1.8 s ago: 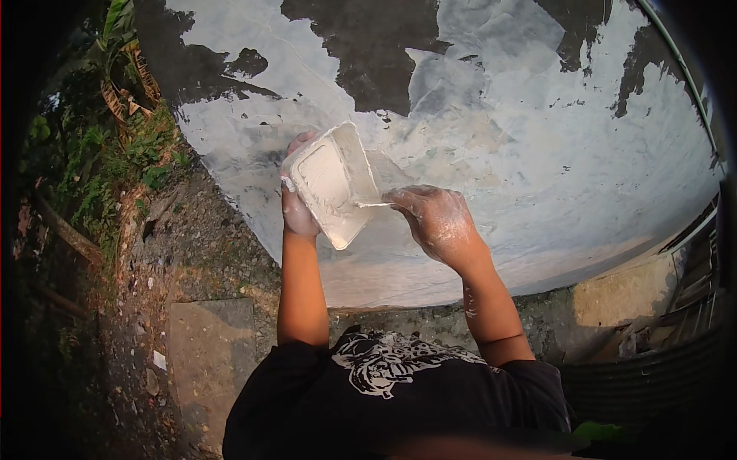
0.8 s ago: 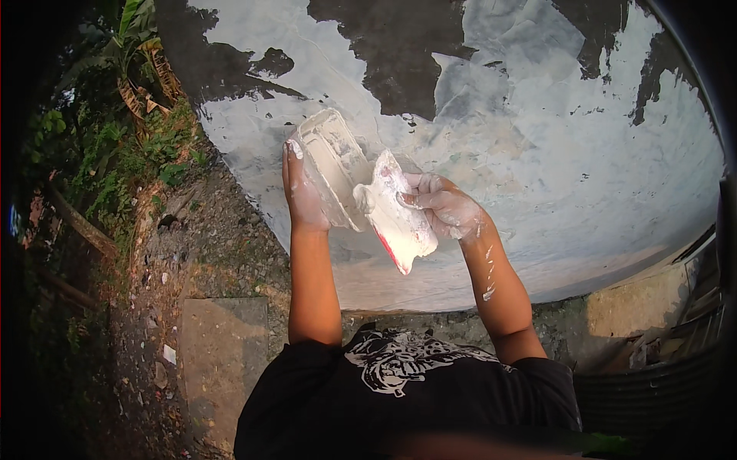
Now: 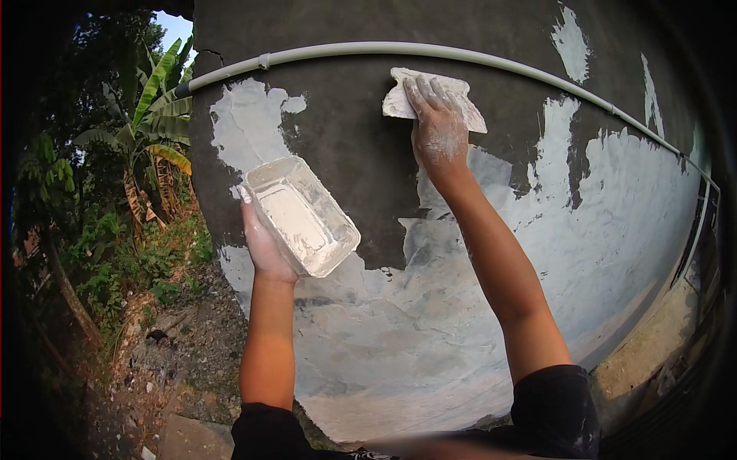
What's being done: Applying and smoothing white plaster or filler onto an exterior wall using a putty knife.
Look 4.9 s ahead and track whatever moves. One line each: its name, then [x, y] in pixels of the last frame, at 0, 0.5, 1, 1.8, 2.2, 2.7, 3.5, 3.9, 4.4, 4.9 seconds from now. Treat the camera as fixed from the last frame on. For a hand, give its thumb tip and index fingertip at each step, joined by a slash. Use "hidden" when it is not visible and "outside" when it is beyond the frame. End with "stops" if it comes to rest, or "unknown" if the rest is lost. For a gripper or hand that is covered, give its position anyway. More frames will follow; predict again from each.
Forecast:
rectangular plastic plaster tub: [299, 216] [297, 207] [292, 206] [328, 198] [322, 206] [341, 205] [361, 214] [364, 196] [352, 192] [366, 193]
plaster-covered wide putty scraper: [433, 100] [427, 122] [409, 174] [453, 138] [445, 123] [497, 108] [483, 106] [492, 157] [457, 211] [505, 160]
left hand: [243, 193]/[282, 171] [236, 181]/[277, 161] [235, 185]/[273, 163] [267, 169]/[310, 149] [261, 180]/[300, 158] [279, 174]/[323, 154] [304, 180]/[346, 163] [305, 162]/[349, 145] [301, 157]/[345, 140] [308, 155]/[351, 141]
right hand: [424, 117]/[413, 87] [417, 132]/[400, 111] [399, 188]/[385, 168] [451, 149]/[435, 129] [438, 134]/[423, 110] [492, 123]/[484, 94] [491, 119]/[476, 98] [499, 171]/[486, 148] [465, 220]/[449, 198] [504, 176]/[499, 150]

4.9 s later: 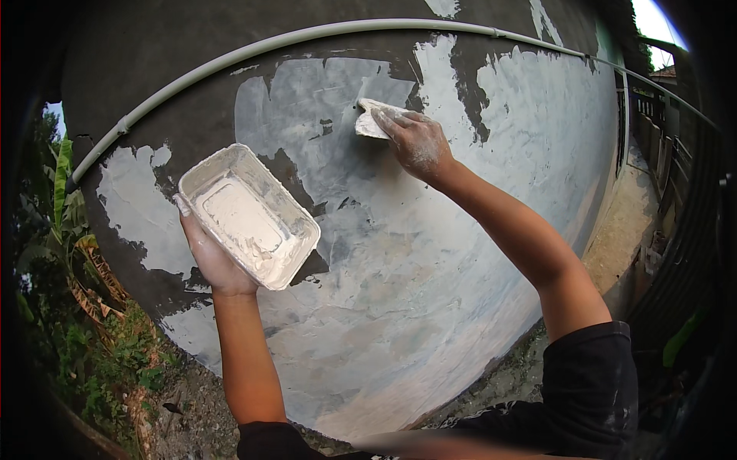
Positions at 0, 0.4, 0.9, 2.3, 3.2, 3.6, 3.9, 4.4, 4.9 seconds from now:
rectangular plastic plaster tub: [249, 216] [242, 214] [260, 222] [253, 230] [231, 238] [212, 253] [209, 274] [208, 295] [203, 303]
plaster-covered wide putty scraper: [386, 121] [400, 132] [382, 198] [437, 133] [378, 105] [346, 140] [337, 142] [342, 147] [326, 120]
left hand: [181, 205]/[215, 171] [173, 203]/[207, 165] [188, 209]/[223, 174] [186, 222]/[216, 187] [170, 234]/[196, 200] [156, 255]/[179, 217] [156, 277]/[176, 237] [156, 299]/[173, 266] [162, 306]/[177, 270]
right hand: [391, 136]/[376, 113] [414, 148]/[396, 130] [397, 207]/[378, 189] [441, 152]/[433, 133] [374, 120]/[357, 95] [352, 158]/[335, 139] [334, 164]/[317, 131] [329, 180]/[324, 142] [341, 147]/[329, 120]

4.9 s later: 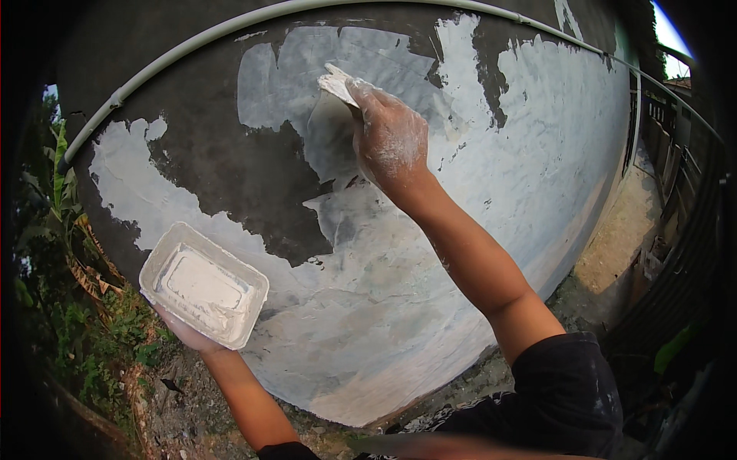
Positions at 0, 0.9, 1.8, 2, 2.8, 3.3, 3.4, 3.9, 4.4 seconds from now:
rectangular plastic plaster tub: [204, 285] [226, 311] [223, 315] [220, 312] [233, 312] [225, 314] [229, 312] [236, 310] [244, 308]
plaster-covered wide putty scraper: [350, 91] [340, 236] [318, 241] [307, 192] [313, 195] [339, 222] [341, 245] [338, 210] [377, 214]
left hand: [159, 289]/[176, 250] [183, 325]/[196, 288] [182, 323]/[196, 289] [179, 325]/[189, 291] [190, 321]/[201, 292] [185, 325]/[195, 294] [187, 318]/[198, 289] unknown
right hand: [365, 122]/[354, 92] [342, 252]/[328, 222] [317, 259]/[297, 231] [308, 223]/[284, 196] [313, 213]/[292, 189] [343, 246]/[319, 221] [346, 260]/[323, 236] [341, 234]/[317, 204] [387, 233]/[365, 206]

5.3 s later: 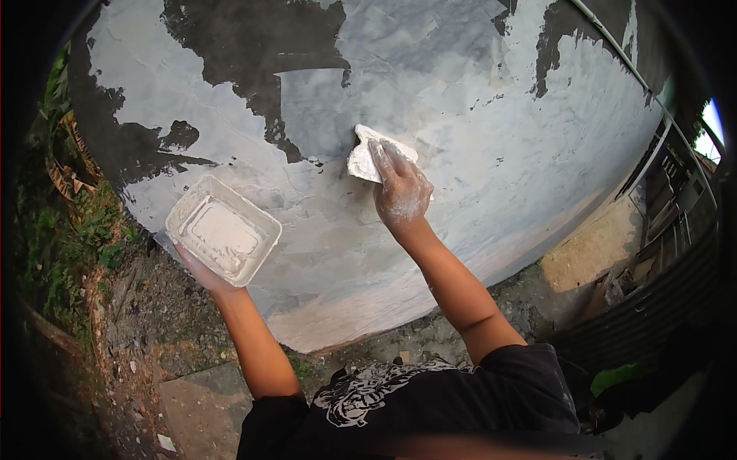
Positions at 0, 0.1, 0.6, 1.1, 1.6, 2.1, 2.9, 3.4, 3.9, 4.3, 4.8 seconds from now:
rectangular plastic plaster tub: [223, 230] [219, 233] [200, 260] [210, 246] [242, 244] [258, 229] [259, 228] [275, 239] [249, 231] [232, 207] [166, 152]
plaster-covered wide putty scraper: [381, 158] [348, 210] [319, 207] [347, 166] [344, 205] [319, 215] [332, 240] [282, 190] [314, 227] [321, 196] outside
left hand: [175, 234]/[193, 204] [172, 238]/[190, 209] [158, 268]/[171, 239] [165, 260]/[177, 227] [189, 250]/[206, 218] [203, 228]/[227, 196] [203, 220]/[230, 193] [222, 209]/[255, 190] [184, 219]/[218, 184] [164, 212]/[192, 174] [94, 158]/[137, 105]
right hand: [387, 175]/[375, 145] [353, 217]/[335, 194] [320, 220]/[301, 193] [344, 193]/[331, 160] [350, 200]/[341, 201] [320, 229]/[318, 225] [337, 250]/[325, 232] [319, 196]/[293, 176] [319, 221]/[301, 194] [321, 180]/[299, 173] outside

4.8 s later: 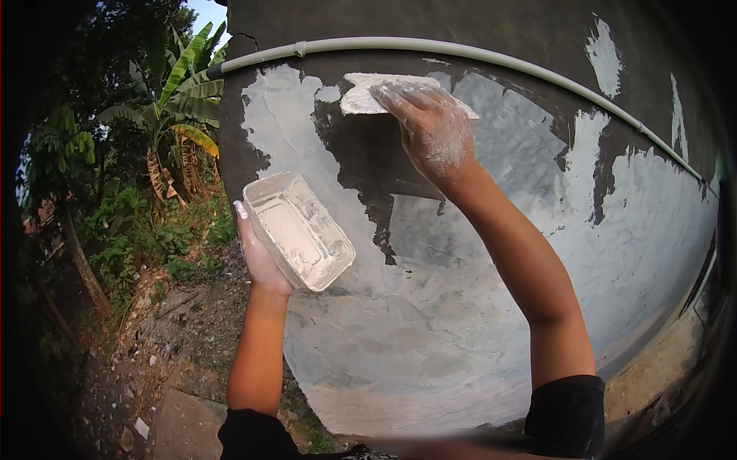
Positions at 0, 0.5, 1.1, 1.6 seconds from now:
rectangular plastic plaster tub: [298, 231] [273, 250] [259, 255] [261, 236]
plaster-covered wide putty scraper: [401, 97] [385, 146] [399, 142] [402, 167]
left hand: [239, 206]/[282, 185] [216, 229]/[258, 205] [203, 234]/[242, 210] [207, 217]/[241, 194]
right hand: [403, 116]/[384, 94] [381, 157]/[379, 130] [400, 147]/[396, 133] [399, 177]/[387, 148]

